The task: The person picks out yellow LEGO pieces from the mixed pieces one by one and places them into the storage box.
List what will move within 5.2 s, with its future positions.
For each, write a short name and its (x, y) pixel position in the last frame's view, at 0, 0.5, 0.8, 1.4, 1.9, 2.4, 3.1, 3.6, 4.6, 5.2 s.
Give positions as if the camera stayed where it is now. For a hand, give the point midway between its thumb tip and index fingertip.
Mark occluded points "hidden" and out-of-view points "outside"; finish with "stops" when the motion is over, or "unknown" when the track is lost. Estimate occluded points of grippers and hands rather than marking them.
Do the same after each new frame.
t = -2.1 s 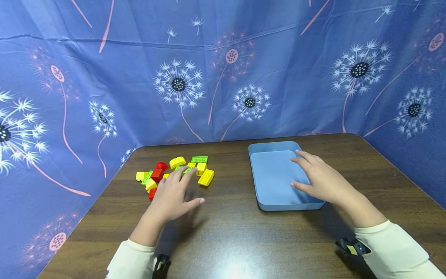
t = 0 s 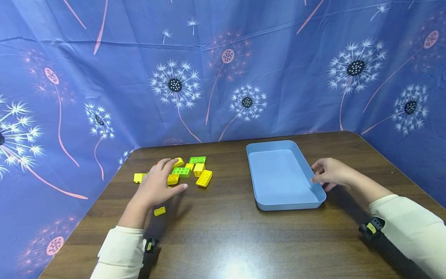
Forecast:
long yellow LEGO brick: (172, 179) (172, 179) (172, 179) (172, 179) (172, 179) (172, 179) (174, 180) (174, 180) (205, 168) (237, 164)
left hand: (185, 173) (184, 173) (184, 173) (183, 174) (180, 177) (177, 181) (176, 182) (176, 183) (208, 171) (243, 168)

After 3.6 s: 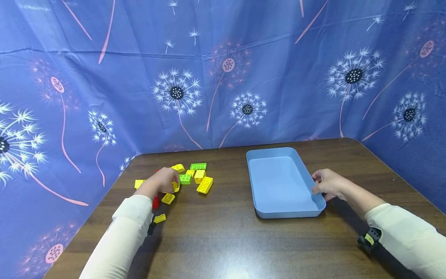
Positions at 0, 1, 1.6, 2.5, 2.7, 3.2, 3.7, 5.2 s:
long yellow LEGO brick: (175, 186) (206, 174) (238, 170) (269, 177) (269, 184) (265, 190) stops
left hand: (177, 188) (208, 177) (244, 174) (274, 181) (274, 187) (273, 190) (272, 188) (234, 174)

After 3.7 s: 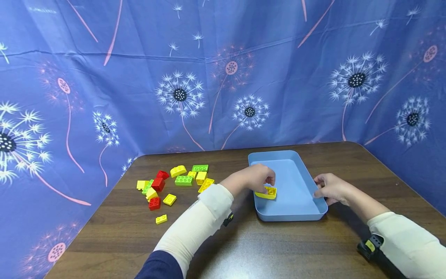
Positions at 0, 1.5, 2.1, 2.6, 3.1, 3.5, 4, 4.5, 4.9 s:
square yellow LEGO brick: (201, 177) (201, 177) (201, 177) (201, 177) (204, 175) (205, 176) (205, 176) (214, 172) (223, 169)
left hand: (274, 191) (236, 176) (214, 180) (208, 175) (208, 179) (209, 179) (209, 178) (219, 173) (228, 170)

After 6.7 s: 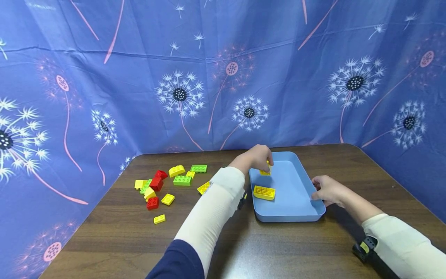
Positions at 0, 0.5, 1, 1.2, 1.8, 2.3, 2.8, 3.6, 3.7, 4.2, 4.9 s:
square yellow LEGO brick: (266, 169) (267, 179) stops
left hand: (275, 170) (277, 175) (276, 172) (277, 171) (270, 171) (255, 177) (241, 181) (219, 186) (217, 187) (216, 189) (217, 191)

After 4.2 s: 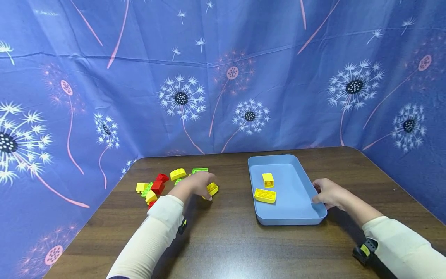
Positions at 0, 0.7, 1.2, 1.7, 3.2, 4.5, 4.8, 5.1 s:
long yellow LEGO brick: (211, 190) (212, 191) (215, 191) (224, 188) (271, 175) (293, 193) stops
left hand: (218, 191) (218, 194) (221, 193) (231, 190) (278, 179) (302, 185) stops

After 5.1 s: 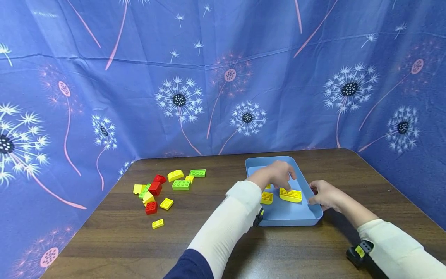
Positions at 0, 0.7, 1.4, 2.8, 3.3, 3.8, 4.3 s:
left hand: (299, 187) (288, 185) (276, 186) (242, 191) (222, 195) (206, 199) (185, 205)

